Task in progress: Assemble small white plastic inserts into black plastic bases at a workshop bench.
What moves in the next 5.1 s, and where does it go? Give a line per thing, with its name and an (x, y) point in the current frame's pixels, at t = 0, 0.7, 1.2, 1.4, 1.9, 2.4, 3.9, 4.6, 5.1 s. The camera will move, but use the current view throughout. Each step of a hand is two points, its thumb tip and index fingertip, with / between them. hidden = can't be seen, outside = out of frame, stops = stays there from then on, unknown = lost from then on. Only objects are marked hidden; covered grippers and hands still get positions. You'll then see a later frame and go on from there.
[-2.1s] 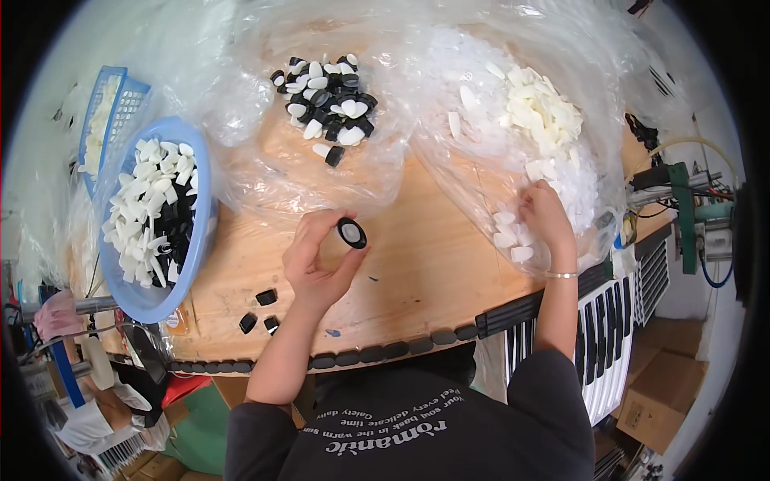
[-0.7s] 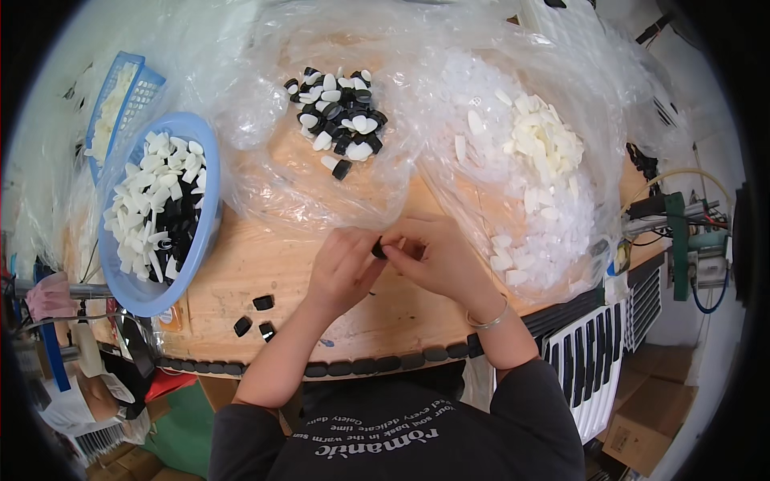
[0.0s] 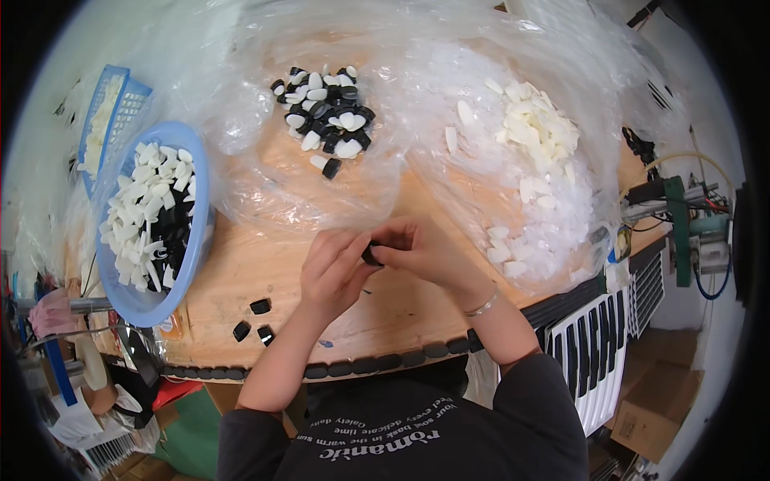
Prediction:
black plastic ring base: (371, 254) (339, 232) (357, 243) (363, 248) (367, 250) (382, 217) hidden hidden hidden
black plastic ring base: (260, 307) (260, 307) (260, 307) (260, 307) (260, 307) (260, 307) (354, 235) (348, 232) (355, 222)
white plastic insert: hidden (338, 232) hidden hidden hidden (355, 229) hidden hidden hidden
white plastic insert: hidden hidden hidden hidden hidden hidden (426, 149) (368, 232) (379, 219)
left hand: (375, 259)/(369, 233) (351, 247)/(331, 213) (362, 252)/(354, 224) (367, 256)/(362, 228) (370, 259)/(368, 226) (338, 237)/(341, 240) (364, 241)/(354, 224) (355, 243)/(344, 221) (351, 234)/(348, 227)
right hand: (371, 252)/(363, 243) (480, 163)/(481, 160) (379, 234)/(380, 233) (372, 242)/(378, 242) (367, 245)/(371, 231) (373, 231)/(369, 218) (429, 160)/(429, 148) (361, 242)/(352, 231) (367, 228)/(353, 215)

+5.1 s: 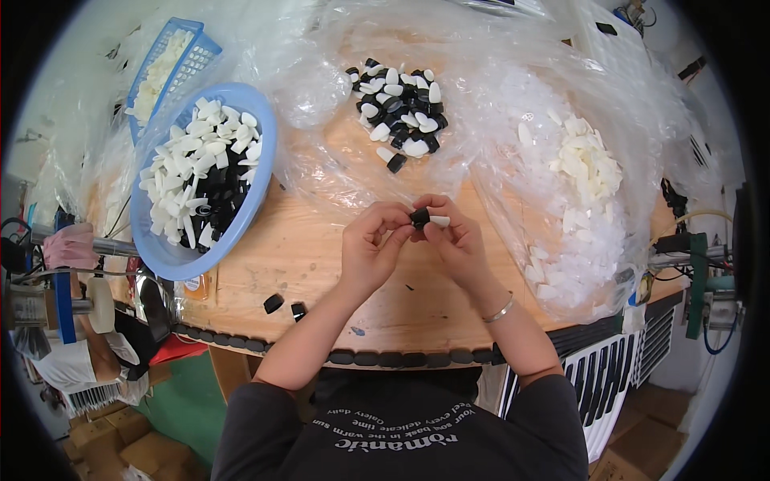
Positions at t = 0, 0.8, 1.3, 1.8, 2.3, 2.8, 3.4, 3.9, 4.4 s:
white plastic insert: (438, 220) (422, 218) (426, 220) (419, 226) (418, 228) (419, 228) hidden hidden (415, 229)
right hand: (426, 225)/(414, 211) (421, 226)/(441, 198) (421, 232)/(436, 216) (416, 239)/(424, 227) (419, 240)/(426, 230) (417, 241)/(428, 231) (411, 243)/(418, 235) (418, 243)/(423, 235) (559, 236)/(561, 228)

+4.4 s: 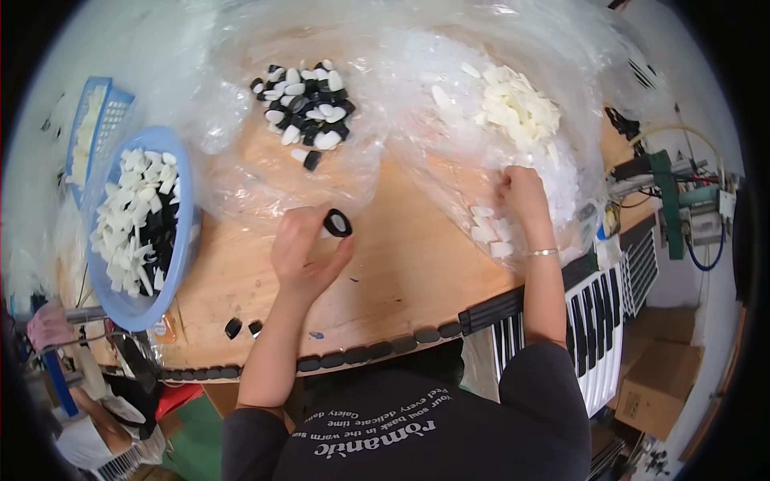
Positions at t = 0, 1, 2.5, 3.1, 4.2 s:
black plastic ring base: (337, 224) (334, 226) (312, 224) (328, 222) (347, 228)
white plastic insert: (338, 222) hidden (312, 224) (328, 222) hidden
left hand: (342, 231)/(328, 204) (344, 234)/(325, 209) (323, 236)/(304, 206) (332, 235)/(319, 205) (356, 236)/(344, 206)
right hand: (505, 188)/(505, 180) (345, 233)/(342, 226) (486, 165)/(487, 158) (443, 151)/(442, 145) (349, 218)/(346, 213)

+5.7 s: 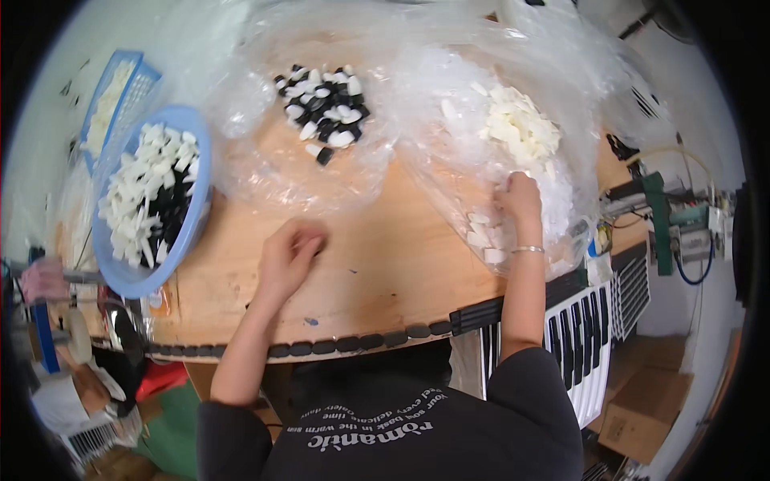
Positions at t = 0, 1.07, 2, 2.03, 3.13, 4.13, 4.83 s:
white plastic insert: hidden (346, 224) (355, 211) (355, 211) (343, 215) (342, 219) (342, 224)
left hand: (313, 240)/(315, 234) (340, 238)/(337, 211) (327, 223)/(328, 214) (327, 222)/(328, 214) (332, 225)/(329, 216) (334, 233)/(329, 200) (330, 230)/(330, 221)
right hand: (499, 192)/(510, 187) (350, 227)/(347, 216) (348, 223)/(338, 216) (348, 223)/(338, 216) (344, 227)/(349, 209) (342, 233)/(352, 213) (341, 236)/(343, 219)

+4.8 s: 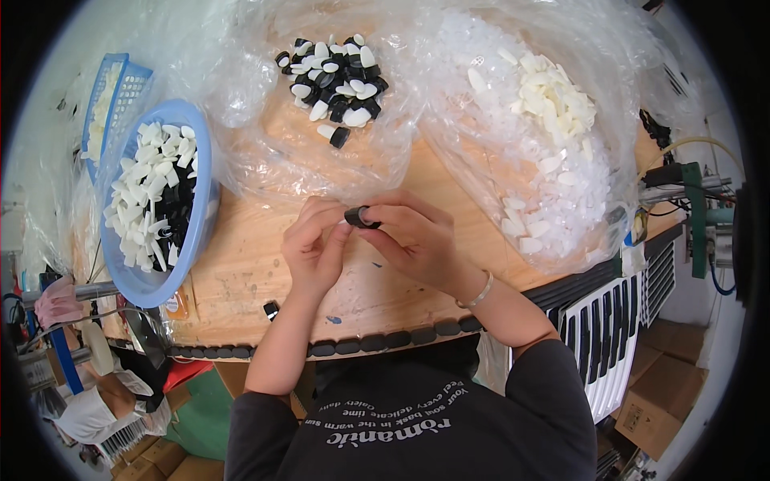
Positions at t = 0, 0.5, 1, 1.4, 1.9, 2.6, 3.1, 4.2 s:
black plastic ring base: (359, 218) (357, 217) (334, 209) (308, 199) (333, 202) (357, 208) (353, 210) (347, 207)
white plastic insert: (365, 216) (342, 222) (333, 209) (308, 199) (333, 202) (356, 207) (353, 208) (346, 207)
left hand: (351, 222)/(351, 212) (354, 223)/(353, 213) (343, 219)/(328, 187) (320, 216)/(304, 182) (335, 219)/(322, 184) (364, 218)/(344, 192) (359, 220)/(343, 194) (346, 213)/(337, 183)
right hand: (363, 231)/(365, 214) (360, 233)/(365, 211) (411, 160)/(414, 149) (531, 146)/(532, 142) (519, 163)/(520, 159) (377, 204)/(387, 196) (365, 213)/(368, 211) (373, 199)/(368, 191)

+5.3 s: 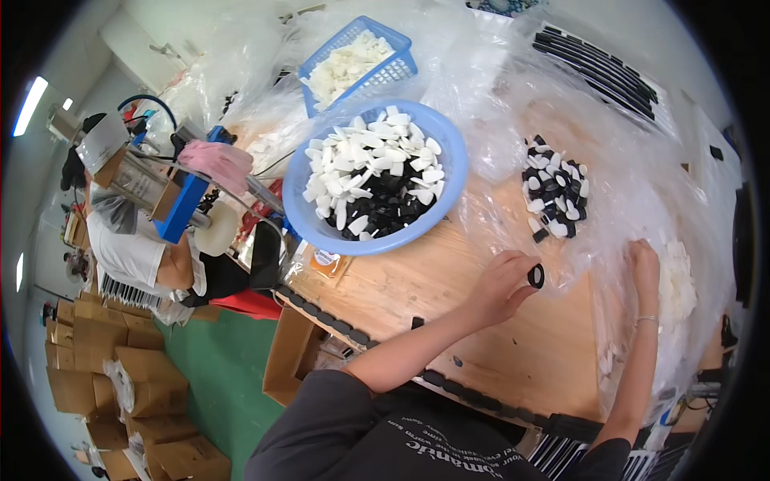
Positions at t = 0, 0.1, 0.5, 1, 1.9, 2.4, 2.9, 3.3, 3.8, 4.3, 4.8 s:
black plastic ring base: (535, 277) (538, 280) (534, 286) (535, 302) (532, 310) (534, 302) (531, 290) (550, 283) (554, 255) hidden hidden
black plastic ring base: (417, 322) (417, 322) (417, 322) (417, 322) (417, 322) (417, 322) (417, 322) (417, 322) (441, 320) (465, 316) (547, 301)
white plastic insert: hidden hidden hidden hidden hidden hidden (531, 290) (536, 289) (541, 255) hidden hidden
left hand: (530, 289)/(540, 259) (530, 292)/(542, 263) (525, 295)/(539, 272) (526, 299)/(539, 285) (526, 308)/(534, 299) (525, 300)/(535, 291) (524, 299)/(533, 283) (529, 296)/(531, 293) (458, 313)/(457, 295) (448, 320)/(464, 304) (537, 297)/(546, 287)
right hand: (634, 252)/(632, 245) (639, 251)/(638, 243) (536, 294)/(538, 292) (535, 299)/(527, 296) (533, 313)/(538, 301) (532, 303)/(537, 294) (539, 298)/(545, 282) (551, 289)/(548, 277) (555, 267)/(555, 249) (661, 278)/(666, 270) (657, 282)/(662, 274)

